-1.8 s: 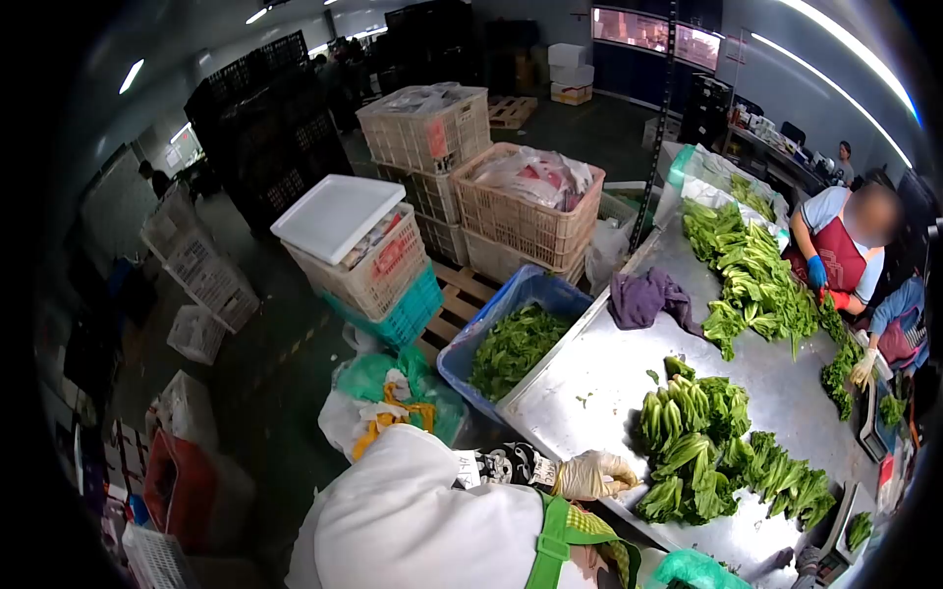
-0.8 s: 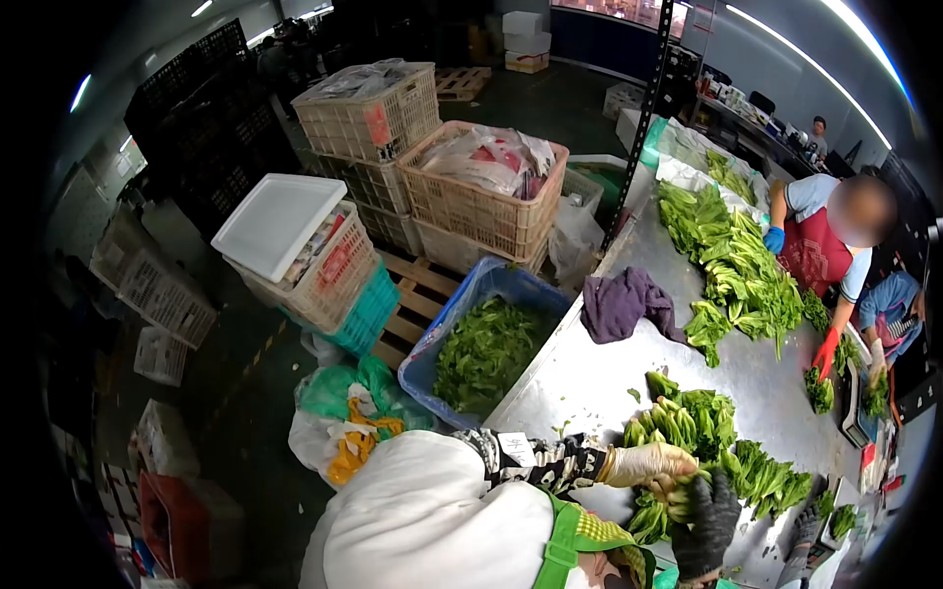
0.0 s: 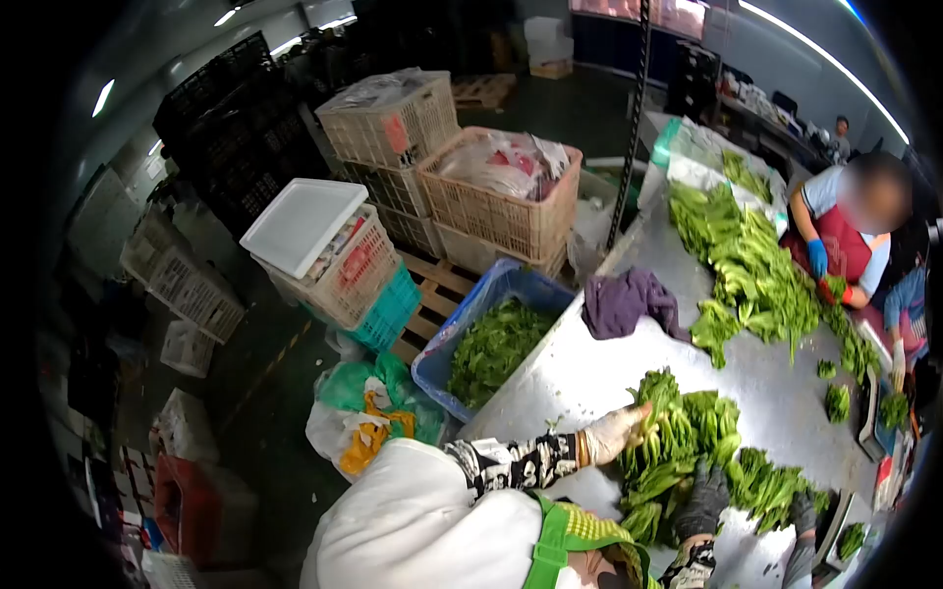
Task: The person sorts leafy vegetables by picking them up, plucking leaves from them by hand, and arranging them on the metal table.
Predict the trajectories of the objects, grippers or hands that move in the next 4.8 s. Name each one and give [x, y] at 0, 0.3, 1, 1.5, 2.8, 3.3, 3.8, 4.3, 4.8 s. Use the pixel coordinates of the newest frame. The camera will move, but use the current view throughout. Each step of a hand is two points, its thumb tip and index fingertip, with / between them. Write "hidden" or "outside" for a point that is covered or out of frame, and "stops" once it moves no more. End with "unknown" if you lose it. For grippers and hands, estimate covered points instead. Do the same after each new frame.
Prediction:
bunch of green lettuce: [657, 392] [663, 392] [646, 417] [651, 421] [616, 425] [600, 413] [637, 420] [627, 419] [607, 429]
left hand: [645, 404]/[652, 408] [649, 402]/[657, 407] [636, 424]/[640, 426] [635, 425]/[644, 427] [625, 431]/[624, 433] [611, 413]/[610, 414] [599, 403]/[620, 432] [625, 422]/[623, 427] [631, 450]/[624, 438]
right hand: [682, 487]/[708, 455] [698, 469]/[712, 451] [647, 452]/[650, 444] [649, 455]/[657, 448] [635, 449]/[639, 441] [606, 463]/[619, 454] [634, 453]/[625, 453] [630, 454]/[638, 449] [610, 452]/[614, 450]

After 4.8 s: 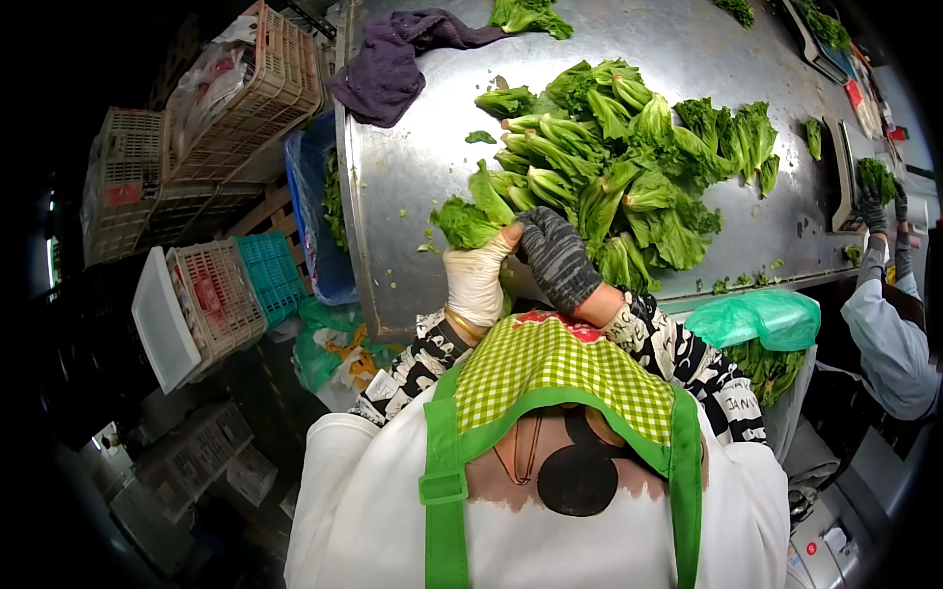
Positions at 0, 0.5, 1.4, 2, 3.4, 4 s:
bunch of green lettuce: [469, 222] [492, 170] [496, 210] [472, 200] [434, 207] [606, 146]
left hand: [515, 226]/[497, 215] [519, 188]/[505, 180] [510, 237]/[494, 228] [475, 198]/[489, 195] [458, 208]/[460, 184] [541, 191]/[568, 190]
right hand: [504, 235]/[509, 226] [499, 281]/[510, 274] [508, 229]/[500, 211] [526, 224]/[513, 216] [529, 214]/[528, 217] [549, 219]/[562, 160]

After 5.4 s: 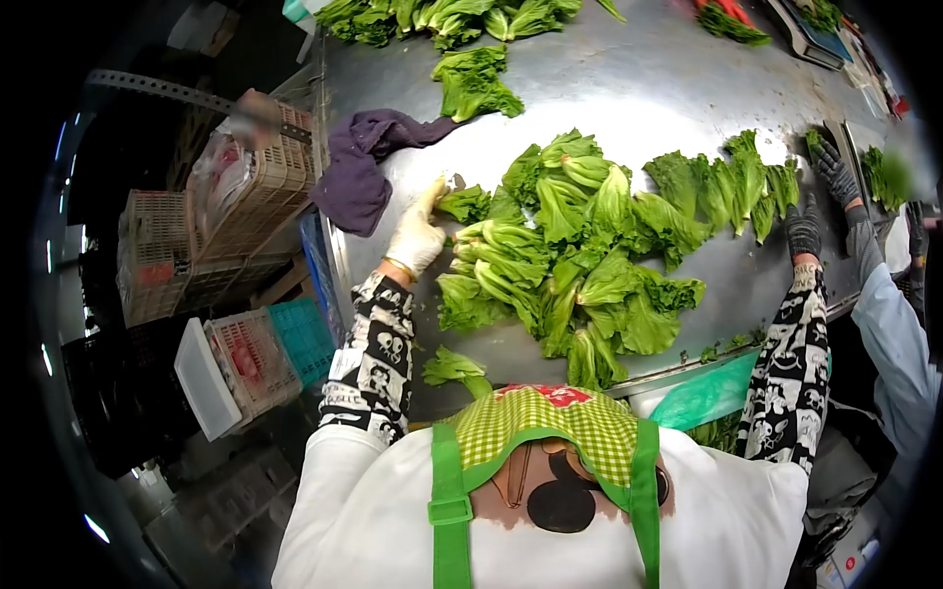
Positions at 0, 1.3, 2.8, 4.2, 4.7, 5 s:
bunch of green lettuce: [775, 191] [788, 262] stops
small green lettuce head: [463, 203] [416, 321] [461, 320] [442, 311] [400, 299] [400, 299]
bunch of green lettuce: hidden hidden hidden hidden [550, 272] [488, 307]
left hand: [445, 226]/[445, 181] [454, 327]/[442, 306] [478, 339]/[479, 320] [483, 324]/[474, 311] [478, 366]/[465, 348] [414, 349]/[419, 332]
right hand: [790, 204]/[802, 192] [467, 330]/[468, 312] [515, 355]/[508, 329] [490, 335]/[495, 304] [514, 334]/[519, 305] [492, 351]/[491, 323]

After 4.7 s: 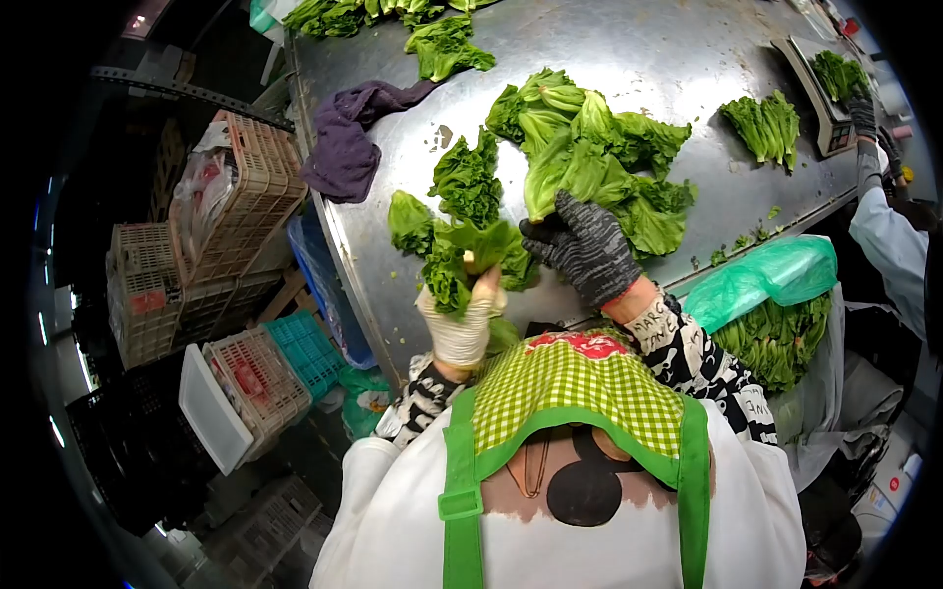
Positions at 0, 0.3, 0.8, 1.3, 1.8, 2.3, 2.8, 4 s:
bunch of green lettuce: [551, 174] [492, 208] [466, 197] [473, 212] [480, 211] [425, 216] [501, 177] [493, 199]
left hand: [498, 272]/[480, 256] [425, 271]/[428, 259] [456, 213]/[484, 206] [482, 228]/[483, 231] [504, 230]/[477, 215] [443, 245]/[460, 201] [507, 231]/[507, 215] [500, 203]/[498, 201]
right hand: [527, 244]/[527, 214] [510, 246]/[503, 227] [520, 251]/[514, 216] [521, 236]/[524, 225] [533, 223]/[536, 203] [521, 273]/[521, 237] [549, 226]/[564, 197] [592, 219]/[595, 198]

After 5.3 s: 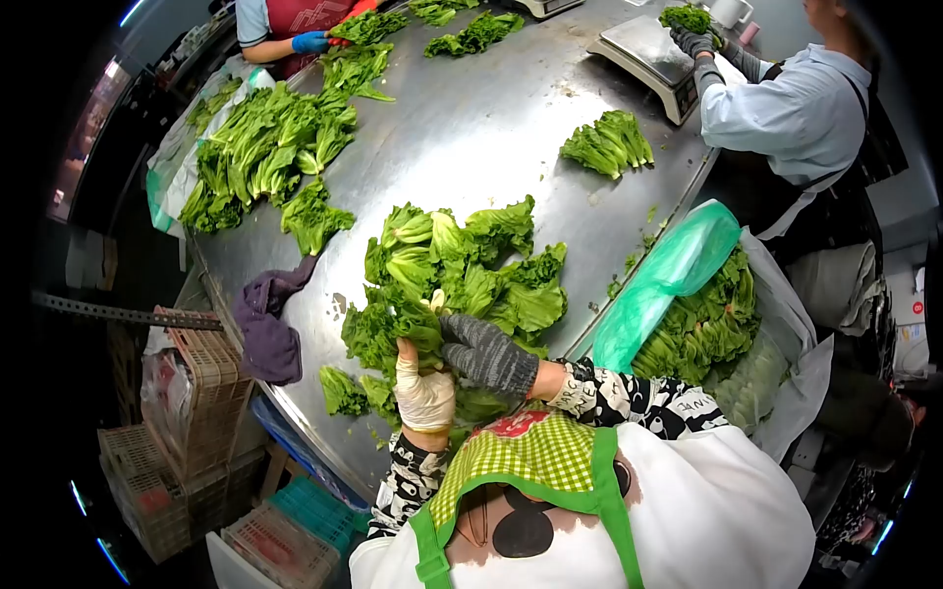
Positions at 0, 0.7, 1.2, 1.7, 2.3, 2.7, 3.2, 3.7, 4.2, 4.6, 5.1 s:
bunch of green lettuce: [407, 321] [439, 291] [568, 154] [576, 168] stops
bunch of green lettuce: hidden hidden hidden [421, 385] [395, 404] [396, 417] [383, 432] [387, 443] [346, 406] [348, 424] [360, 415]
left hand: [396, 344]/[414, 320] [447, 300]/[451, 286] [456, 292]/[455, 274] [332, 374]/[304, 382] [371, 420]/[359, 374] [350, 443]/[348, 379] [372, 462]/[335, 410] [353, 464]/[358, 443] [316, 478]/[353, 440] [347, 442]/[355, 423] [370, 437]/[366, 429]
right hand: [441, 350]/[428, 327] [462, 321]/[456, 286] [557, 206]/[560, 186] [583, 184]/[602, 170] [406, 383]/[381, 367] [406, 412]/[394, 396] [386, 424]/[385, 417] [363, 392]/[367, 401] [371, 433]/[361, 419] [382, 434]/[362, 417] [385, 423]/[382, 412]

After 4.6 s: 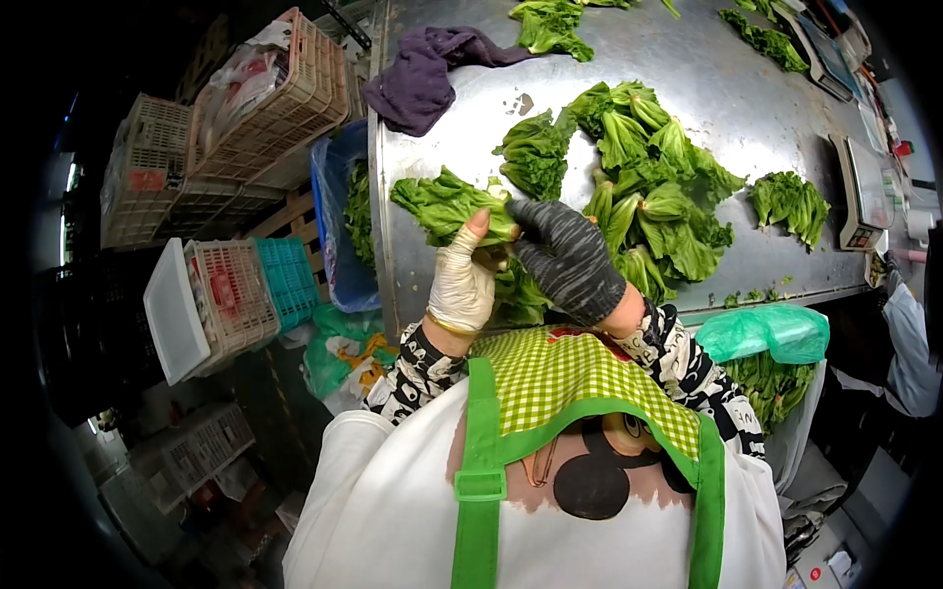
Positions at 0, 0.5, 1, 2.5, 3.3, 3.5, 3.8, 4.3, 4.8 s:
bunch of green lettuce: [457, 206] [471, 209] [468, 209] [488, 207] [485, 199] [445, 181] [460, 178] [483, 216] [489, 188]
left hand: [476, 217]/[491, 207] [498, 232]/[498, 222] [482, 225]/[494, 220] [443, 205]/[452, 202] [487, 204]/[491, 198] [440, 189]/[454, 183] [446, 194]/[464, 180] [484, 207]/[490, 193] [485, 193]/[496, 181]
right hand: [523, 238]/[518, 205] [521, 231]/[520, 221] [516, 236]/[517, 219] [535, 209]/[520, 196] [525, 212]/[534, 204] [525, 215]/[535, 200] [505, 219]/[512, 198] [527, 204]/[548, 168] [534, 198]/[541, 179]

